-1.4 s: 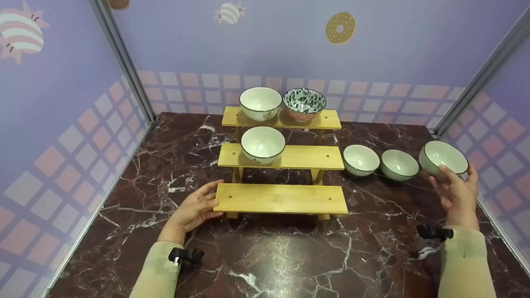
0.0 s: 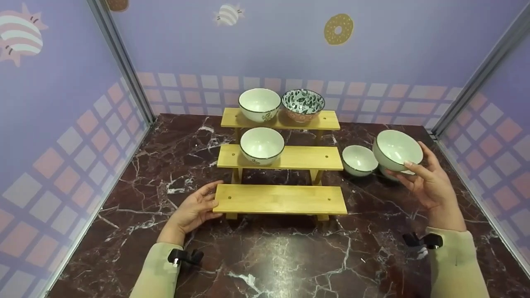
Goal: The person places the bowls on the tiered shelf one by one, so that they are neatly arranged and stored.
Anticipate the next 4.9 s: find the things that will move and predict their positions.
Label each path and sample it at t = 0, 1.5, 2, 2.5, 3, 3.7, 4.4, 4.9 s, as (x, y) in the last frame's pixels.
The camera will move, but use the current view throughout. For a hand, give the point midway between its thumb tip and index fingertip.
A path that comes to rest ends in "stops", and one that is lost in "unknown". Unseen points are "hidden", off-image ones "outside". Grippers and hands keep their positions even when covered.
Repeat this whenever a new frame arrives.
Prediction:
pale green bowl with dark rim: (397, 151) (318, 145) (308, 146) stops
right hand: (408, 148) (327, 139) (317, 140) (317, 140) (319, 140) (336, 143) (367, 152) (388, 160)

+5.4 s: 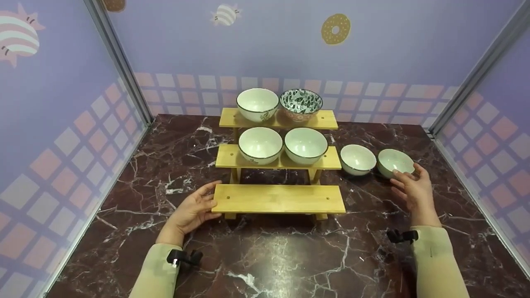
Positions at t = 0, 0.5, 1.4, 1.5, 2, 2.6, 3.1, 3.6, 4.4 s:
pale green bowl with dark rim: (395, 164) (395, 164) (396, 164) (396, 165) (397, 165) (404, 164) (405, 161) (404, 164) (388, 175)
right hand: (401, 163) (404, 165) (400, 162) (400, 162) (402, 164) (409, 164) (413, 161) (413, 163) (400, 172)

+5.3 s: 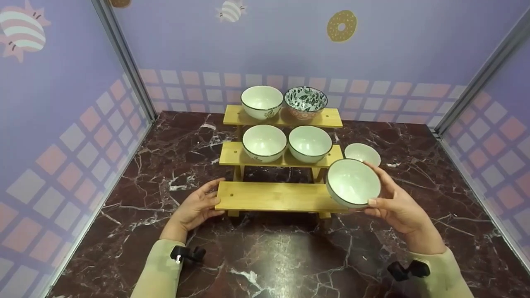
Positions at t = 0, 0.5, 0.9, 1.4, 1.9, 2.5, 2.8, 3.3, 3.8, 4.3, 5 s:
pale green bowl with dark rim: (354, 184) (329, 187) (307, 189) (283, 190) (267, 190) stops
right hand: (362, 178) (337, 179) (315, 181) (291, 181) (275, 182) (275, 181) (274, 181) (275, 180) (286, 183) (304, 184) (345, 180)

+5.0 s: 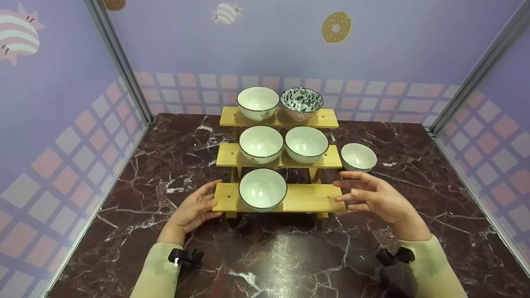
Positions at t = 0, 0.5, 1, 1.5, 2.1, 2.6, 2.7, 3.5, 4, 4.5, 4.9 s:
white bowl with dotted rim: (359, 158) (359, 158) (359, 158) (359, 158) (359, 159) (360, 159) (361, 158) (371, 155) (377, 155) (382, 159) (380, 166)
right hand: (342, 180) (363, 165) (371, 160) (367, 157) (364, 158) (365, 158) (366, 158) (378, 154) (387, 153) (392, 156) (391, 163)

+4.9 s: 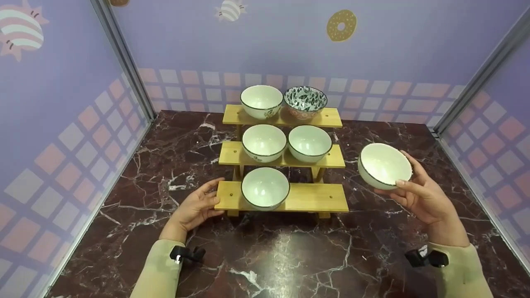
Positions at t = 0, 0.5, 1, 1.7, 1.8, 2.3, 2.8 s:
white bowl with dotted rim: (385, 166) (366, 177) (343, 182) (316, 187) (316, 187) (314, 187) hidden
right hand: (395, 163) (375, 171) (351, 176) (325, 180) stops

